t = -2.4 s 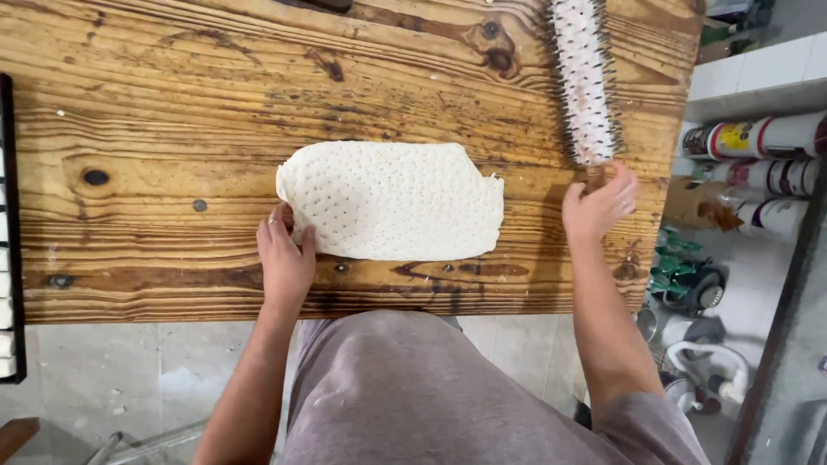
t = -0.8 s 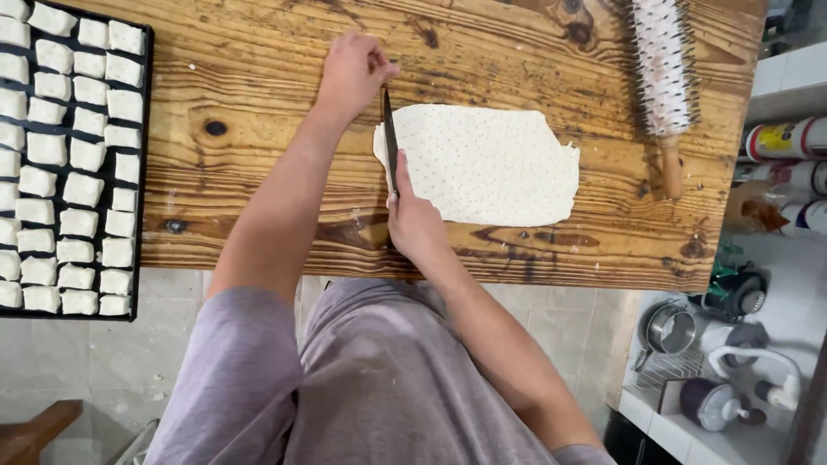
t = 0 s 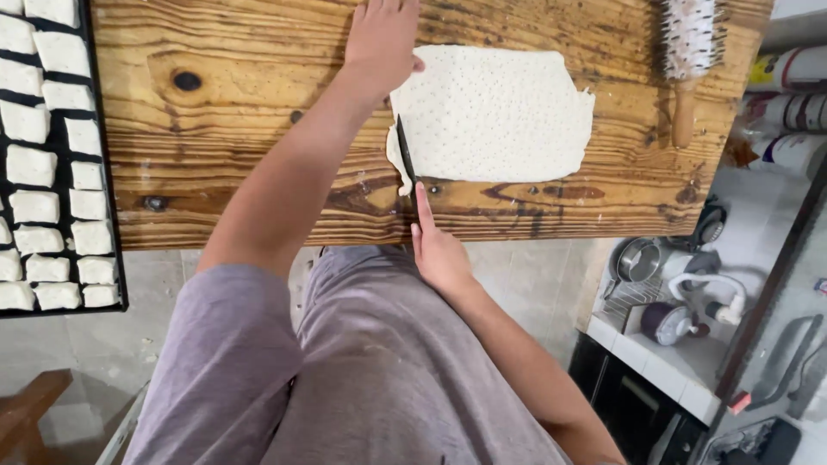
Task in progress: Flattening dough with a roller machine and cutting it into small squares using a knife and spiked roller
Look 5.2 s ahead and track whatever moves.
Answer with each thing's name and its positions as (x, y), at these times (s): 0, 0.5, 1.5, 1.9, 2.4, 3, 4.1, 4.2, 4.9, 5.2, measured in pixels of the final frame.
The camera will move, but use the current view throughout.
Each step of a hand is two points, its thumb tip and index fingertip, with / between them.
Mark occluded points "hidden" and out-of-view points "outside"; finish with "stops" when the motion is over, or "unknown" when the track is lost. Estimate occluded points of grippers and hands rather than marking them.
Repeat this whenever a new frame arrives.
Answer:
black kitchen knife: (407, 161) (557, 189) (481, 198) (469, 197) (509, 200) (520, 201) (578, 189) (600, 195) (672, 180) (709, 173)
long dough strip: (395, 158) (406, 196) (414, 169) (510, 173) (510, 173) (510, 173) (525, 176) (540, 175) (583, 124) (616, 85)
left hand: (421, 66)/(409, 13) (397, 213)/(392, 210) (428, 190)/(419, 196) (430, 200)/(425, 204) (419, 182)/(405, 180) (457, 197)/(453, 193) (488, 187)/(480, 196) (515, 186)/(491, 183) unknown
right hand: (415, 229)/(423, 187) (535, 231)/(563, 199) (524, 211)/(497, 187) (511, 203)/(482, 184) (544, 202)/(514, 182) (555, 200)/(525, 183) (631, 191)/(600, 175) (638, 202)/(613, 177) unknown

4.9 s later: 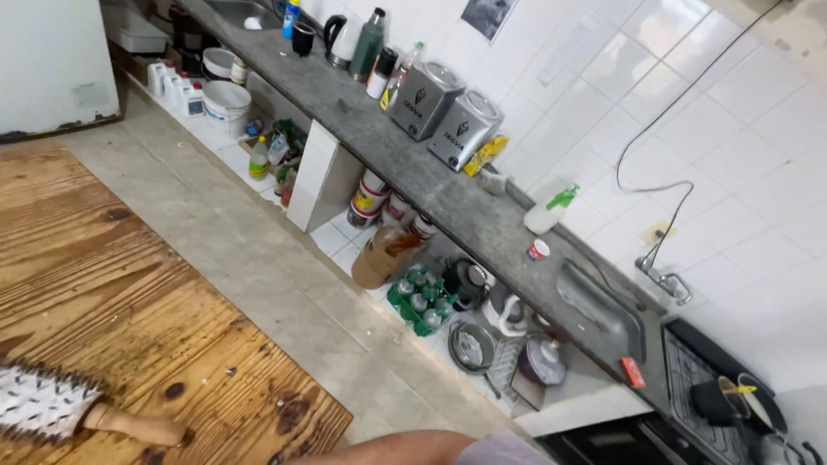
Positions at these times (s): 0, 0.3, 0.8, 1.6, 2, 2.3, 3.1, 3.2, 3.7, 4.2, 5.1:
black kitchen knife: outside (181, 439) outside outside outside outside outside outside outside outside outside

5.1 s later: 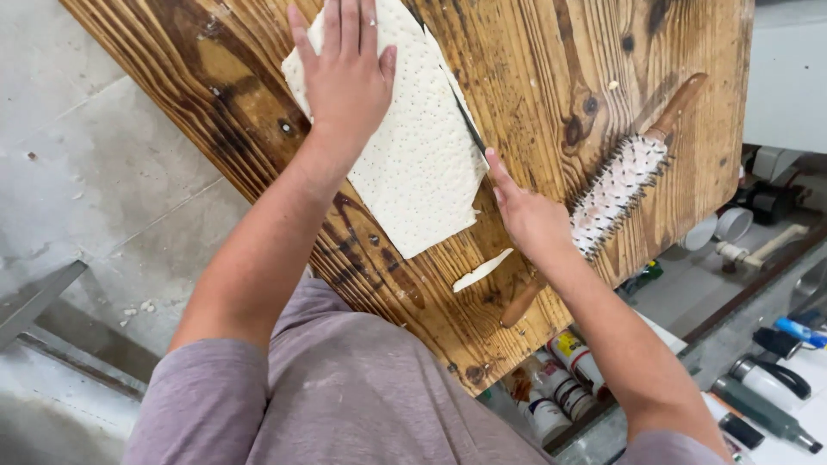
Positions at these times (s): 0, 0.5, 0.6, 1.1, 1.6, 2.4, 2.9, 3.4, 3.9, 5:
black kitchen knife: (469, 125) (509, 147) (550, 173) (537, 285) (509, 250) (526, 264) (508, 253) (408, 80) (324, 131) (371, 204)
short dough strip: (482, 270) (482, 270) (482, 270) (482, 270) (456, 292) (473, 288) (476, 280) outside stops
long dough strip: (452, 80) (475, 98) (473, 118) (474, 282) (509, 194) (544, 59) outside outside outside hidden
left hand: (393, 43)/outside (435, 72)/(455, 39) (463, 82)/(461, 64) (489, 267)/(495, 289) (521, 251)/(526, 248) (552, 85)/(572, 121) (277, 107)/(268, 87) (297, 117)/(260, 74) (274, 90)/(268, 92) (373, 203)/(339, 164)
right hand: (496, 193)/(494, 151) (521, 207)/(530, 169) (542, 230)/(567, 194) (487, 305)/(495, 303) (465, 277)/(486, 277) (484, 290)/(499, 287) (466, 283)/(489, 284) (416, 157)/(434, 128) (358, 187)/(349, 136) (395, 252)/(393, 206)

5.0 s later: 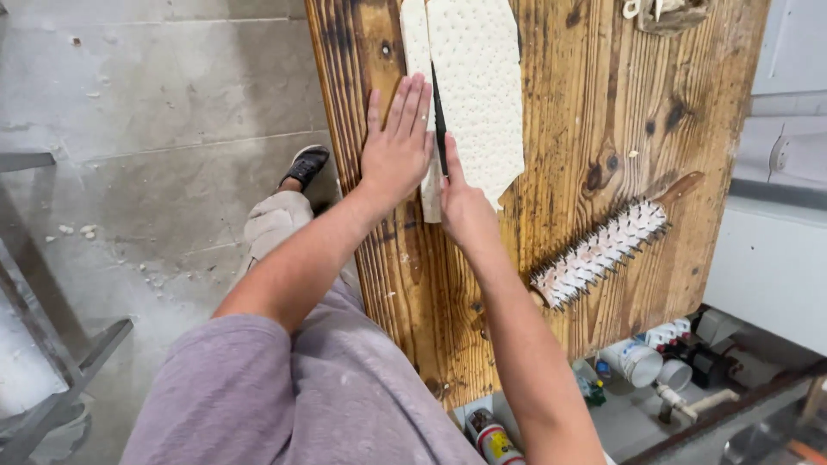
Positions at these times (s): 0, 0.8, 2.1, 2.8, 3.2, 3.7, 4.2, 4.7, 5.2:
black kitchen knife: (439, 123) (470, 131) (464, 186) (542, 222) (536, 239) (544, 185) (491, 41) (483, 12) (493, 99)
left hand: (438, 126)/(427, 76) (440, 157)/(428, 108) (457, 133)/(450, 86) (493, 236)/(510, 196) (471, 226)/(490, 204) (470, 223)/(499, 184) (468, 66)/(457, 9) (480, 24)/outside (487, 117)/(486, 68)
right hand: (440, 178)/(455, 135) (465, 188)/(484, 147) (470, 234)/(481, 195) (517, 266)/(548, 232) (501, 268)/(521, 256) (502, 210)/(513, 205) (487, 107)/(507, 65) (478, 74)/(501, 24) (490, 159)/(497, 119)

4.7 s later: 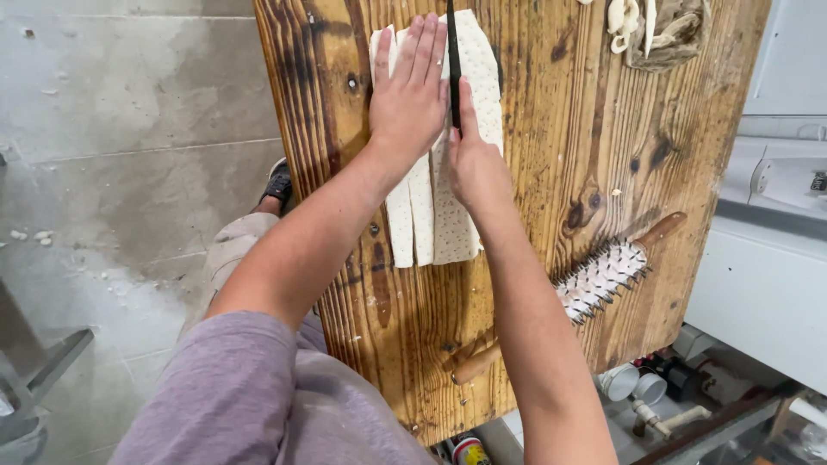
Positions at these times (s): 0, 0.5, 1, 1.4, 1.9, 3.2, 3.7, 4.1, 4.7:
black kitchen knife: (454, 67) (463, 157) (462, 234) (468, 297) (524, 320) (487, 155) (477, 228) (501, 260) (505, 154)
left hand: (451, 76)/(442, 22) (458, 171)/(457, 122) (459, 233)/(460, 188) (456, 238)/(457, 194) (474, 278)/(492, 265) (484, 175)/(482, 127) (479, 228)/(480, 182) (476, 242)/(479, 198) (501, 163)/(500, 117)
right hand: (448, 130)/(473, 80) (460, 220)/(468, 177) (455, 285)/(469, 247) (473, 364)/(476, 320) (503, 359)/(533, 323) (477, 218)/(499, 176) (466, 284)/(483, 248) (503, 314)/(512, 270) (493, 211)/(515, 174)

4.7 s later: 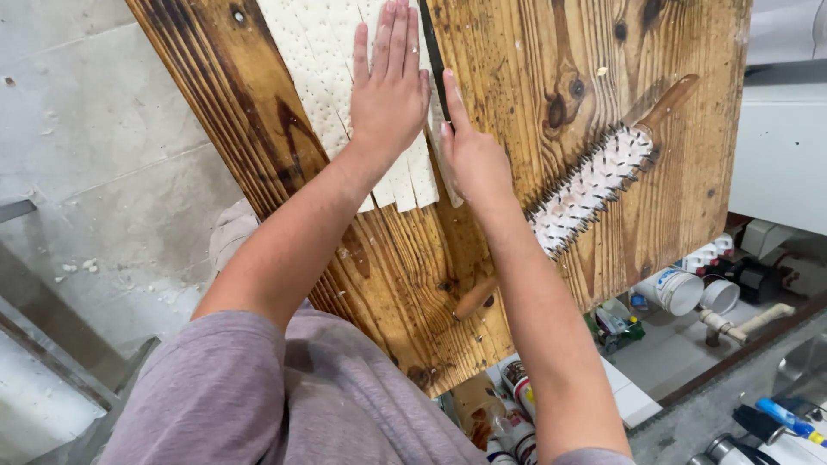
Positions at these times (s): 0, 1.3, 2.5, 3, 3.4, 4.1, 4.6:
black kitchen knife: (434, 58) (450, 138) (493, 204) (497, 212) (440, 195) (418, 172) (440, 196)
bunch of small dough offcuts: hidden hidden hidden hidden hidden (436, 179) (466, 195)
left hand: (430, 69)/(412, 13) (441, 116)/(434, 65) (441, 156)/(463, 138) (443, 157)/(460, 143) (437, 165)/(472, 146) (434, 157)/(469, 136) (427, 154)/(463, 130)
right hand: (441, 130)/(453, 79) (467, 216)/(471, 170) (446, 218)/(461, 220) (440, 216)/(451, 219) (382, 204)/(426, 214) (359, 194)/(406, 190) (382, 209)/(433, 208)

